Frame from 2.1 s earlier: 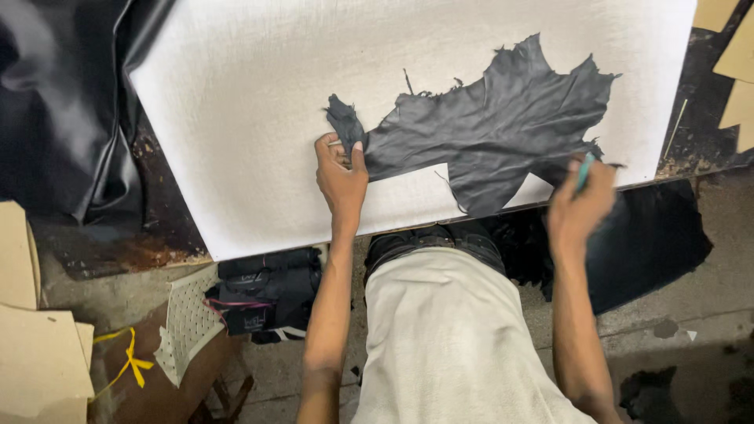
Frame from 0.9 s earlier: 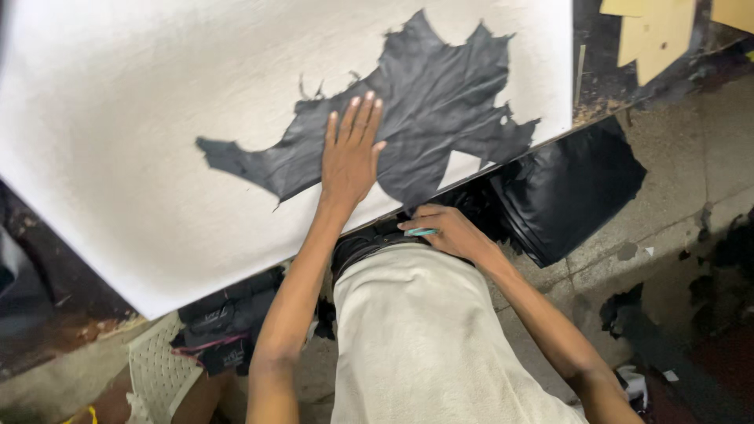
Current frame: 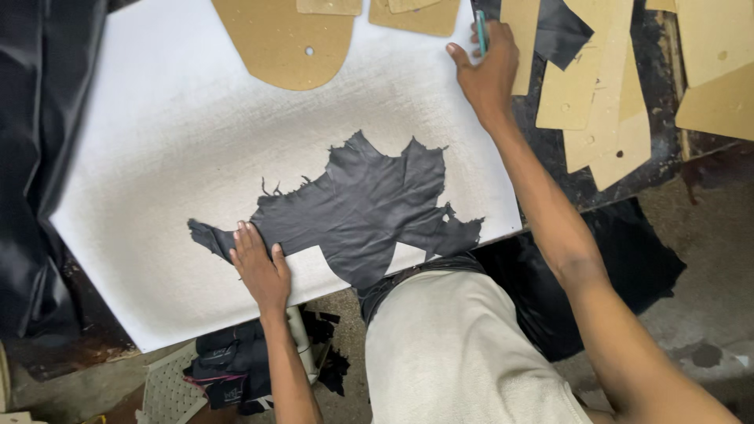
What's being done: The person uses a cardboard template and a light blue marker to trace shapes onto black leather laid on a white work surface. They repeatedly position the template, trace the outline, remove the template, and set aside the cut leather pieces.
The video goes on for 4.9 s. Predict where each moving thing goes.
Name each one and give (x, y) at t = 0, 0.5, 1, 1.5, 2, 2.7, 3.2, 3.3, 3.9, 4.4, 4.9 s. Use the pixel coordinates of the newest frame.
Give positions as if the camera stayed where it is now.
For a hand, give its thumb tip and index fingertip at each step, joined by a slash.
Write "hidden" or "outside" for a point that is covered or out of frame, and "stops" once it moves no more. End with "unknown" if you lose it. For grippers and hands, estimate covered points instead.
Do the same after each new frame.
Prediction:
irregular black leather hide: (365, 210) (356, 206) (344, 201) (328, 200) (301, 199) (324, 185) (352, 192) (358, 196) (323, 231) stops
light blue cutter: (481, 33) (413, 89) (351, 141) (292, 190) (261, 227) (297, 221) (336, 223) (338, 226) (322, 209) (269, 182) (357, 173)
rectangular cardboard template: (329, 6) (308, 88) (290, 159) (274, 221) (267, 216) (268, 213) (280, 209) (283, 211) (281, 211) (259, 207) (267, 211)
left hand: (275, 242)/(248, 223) (271, 241)/(244, 223) (264, 238)/(248, 218) (238, 215)/(222, 205) (221, 211)/(216, 209) (233, 228)/(221, 217) (262, 252)/(234, 214) (263, 252)/(236, 214) (265, 249)/(246, 214) (290, 246)/(271, 216) (298, 241)/(281, 203)

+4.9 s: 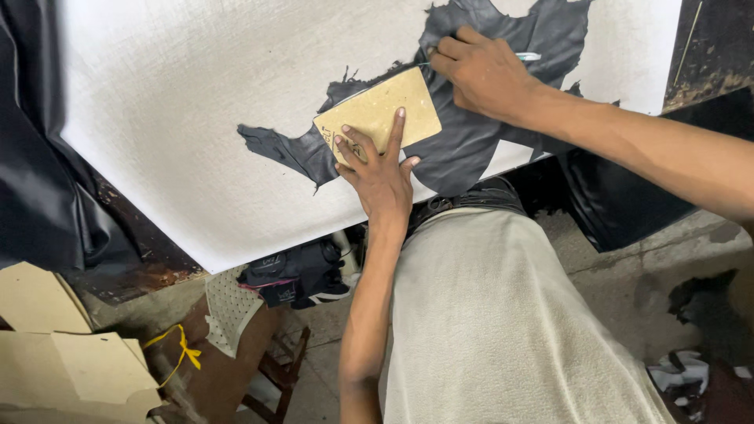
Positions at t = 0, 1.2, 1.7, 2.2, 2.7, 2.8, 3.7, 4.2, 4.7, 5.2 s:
irregular black leather hide: (465, 130) (465, 130) (465, 130) (465, 130) (465, 130) (465, 130) (498, 104) (474, 126) (405, 73) (408, 62)
light blue cutter: (512, 58) (408, 163) (423, 169) (437, 174) (532, 97) (543, 97) (691, 59) (556, 90) (522, 77) (485, 62)
rectangular cardboard template: (377, 119) (424, 116) (415, 114) (406, 113) (409, 109) (413, 115) outside hidden hidden hidden
left hand: (418, 156)/(402, 109) (384, 100)/(426, 77) unknown
right hand: (460, 73)/(438, 55) (409, 172)/(409, 150) (359, 127)/(355, 106) (387, 181)/(368, 160) (486, 135)/(460, 115) (488, 139)/(467, 127) (653, 34)/(643, 69) (543, 110)/(561, 93) unknown

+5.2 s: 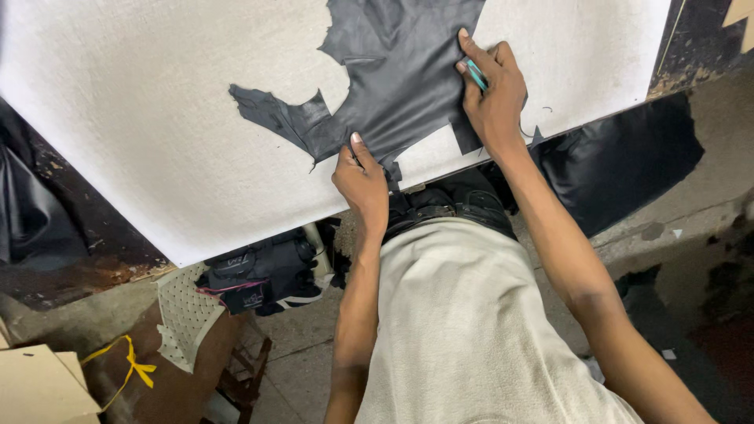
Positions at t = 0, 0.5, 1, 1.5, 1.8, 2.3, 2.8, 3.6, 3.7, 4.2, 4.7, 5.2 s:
irregular black leather hide: (401, 71) (414, 88) (414, 90) (389, 94) (360, 73) (363, 56) (359, 51) (353, 128) (354, 132) (401, 38) stops
light blue cutter: (476, 75) outside outside (598, 55) (423, 31) (473, 60) (463, 66) (398, 127) (396, 131) (463, 113) (511, 81) (510, 69)
rectangular cardboard template: hidden outside outside (512, 55) (412, 101) (403, 94) (401, 91) (396, 87) (399, 91) (405, 104) (423, 88) (430, 89)
left hand: (358, 136)/(370, 158) (451, 122)/(411, 80) (437, 112)/(401, 80) (386, 159)/(357, 140) (395, 166)/(364, 139) (410, 160)/(365, 138) (383, 171)/(351, 164) (379, 185)/(381, 194) (381, 184)/(384, 194) (396, 162)/(385, 144) (406, 152)/(390, 132) (420, 159)/(404, 134)
right hand: (462, 66)/(461, 36) (639, 3)/outside outside (566, 30)/(556, 33) (414, 48)/(408, 39) (463, 79)/(451, 55) (448, 93)/(436, 63) (408, 143)/(362, 128) (408, 144)/(362, 130) (447, 119)/(431, 102) (494, 84)/(493, 76) (496, 78)/(494, 62)

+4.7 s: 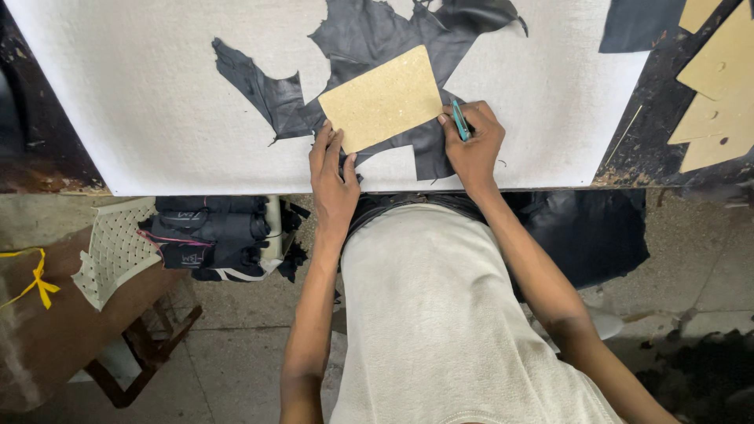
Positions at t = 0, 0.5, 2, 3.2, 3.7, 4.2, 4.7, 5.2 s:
irregular black leather hide: (377, 35) (377, 35) (377, 35) (377, 35) (377, 35) (377, 35) (477, 62) (459, 82)
light blue cutter: (459, 119) (458, 106) hidden hidden (443, 171) (523, 148) (623, 120) (630, 33)
rectangular cardboard template: (381, 100) (397, 102) (376, 113) hidden hidden hidden (369, 205) (369, 205)
rectangular black leather piece: hidden hidden hidden hidden hidden hidden (421, 113) (373, 145)
left hand: (353, 156)/(341, 131) (365, 167)/(356, 138) (393, 150)/(414, 98) unknown
right hand: (444, 116)/(445, 109) (445, 111)/(446, 96) (437, 103)/(440, 76) (378, 156)/(377, 134) (396, 178)/(377, 158) (457, 140)/(443, 125) (606, 120)/(621, 105) (618, 47)/(616, 38)

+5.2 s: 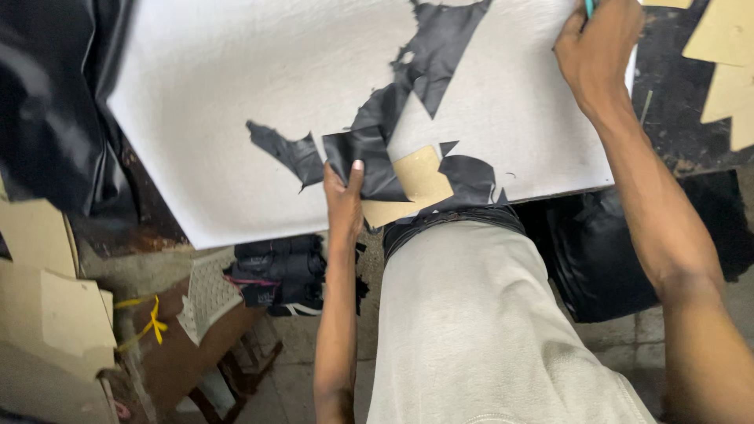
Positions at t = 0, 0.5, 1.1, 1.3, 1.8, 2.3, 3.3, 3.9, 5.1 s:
light blue cutter: (589, 8) (418, 178) (507, 115) (511, 99) (521, 57) outside (477, 162) (464, 143) (526, 119)
rectangular black leather piece: hidden (370, 171) (466, 139) (439, 138) (463, 87) (502, 28) (517, 94) (518, 116) (483, 131)
rectangular black leather piece: (363, 163) (351, 170) (457, 145) (431, 145) (454, 98) (489, 42) (496, 93) (502, 113) (472, 131)
left hand: (358, 161)/(345, 149) (338, 169)/(357, 153) (427, 170)/(420, 164) (426, 167)/(415, 178) (420, 169)/(421, 170) (422, 161)/(421, 163) (441, 137)/(438, 133) (455, 143)/(448, 141) (427, 184)/(422, 188)
right hand: (581, 24)/(576, 16) (391, 179)/(390, 165) (503, 113)/(488, 95) (487, 112)/(465, 97) (502, 39)/(489, 28) outside (471, 162)/(476, 140) (463, 157)/(462, 149) (488, 121)/(518, 125)

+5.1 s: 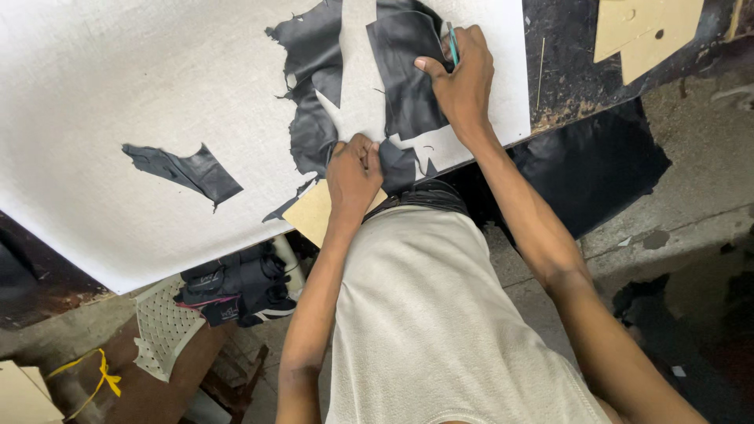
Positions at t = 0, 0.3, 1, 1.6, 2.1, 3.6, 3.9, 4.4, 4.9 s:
light blue cutter: (452, 47) (441, 103) (463, 127) (481, 147) hidden (594, 99) (563, 61) (567, 81) (561, 76)
rectangular black leather piece: (412, 73) (426, 65) (445, 69) (368, 53) (471, 136) (516, 74) stops
rectangular black leather piece: (401, 77) (410, 67) (434, 70) (357, 60) (453, 138) (513, 91) (504, 84) (511, 80) (511, 59)
left hand: (374, 146)/(370, 152) (380, 132)/(383, 122) (417, 81)/(425, 52) (379, 9)/outside (452, 102)/(456, 70) (456, 99)/(449, 81) (476, 89)/(475, 77) (466, 62)/(457, 44) (449, 92)/(469, 81)
right hand: (415, 62)/(446, 57) (440, 119)/(448, 84) (416, 146)/(414, 126) (478, 146)/(479, 135) (530, 158)/(512, 157) (584, 81)/(586, 82) (537, 65)/(564, 62) (535, 87)/(565, 85) (540, 84)/(564, 82)

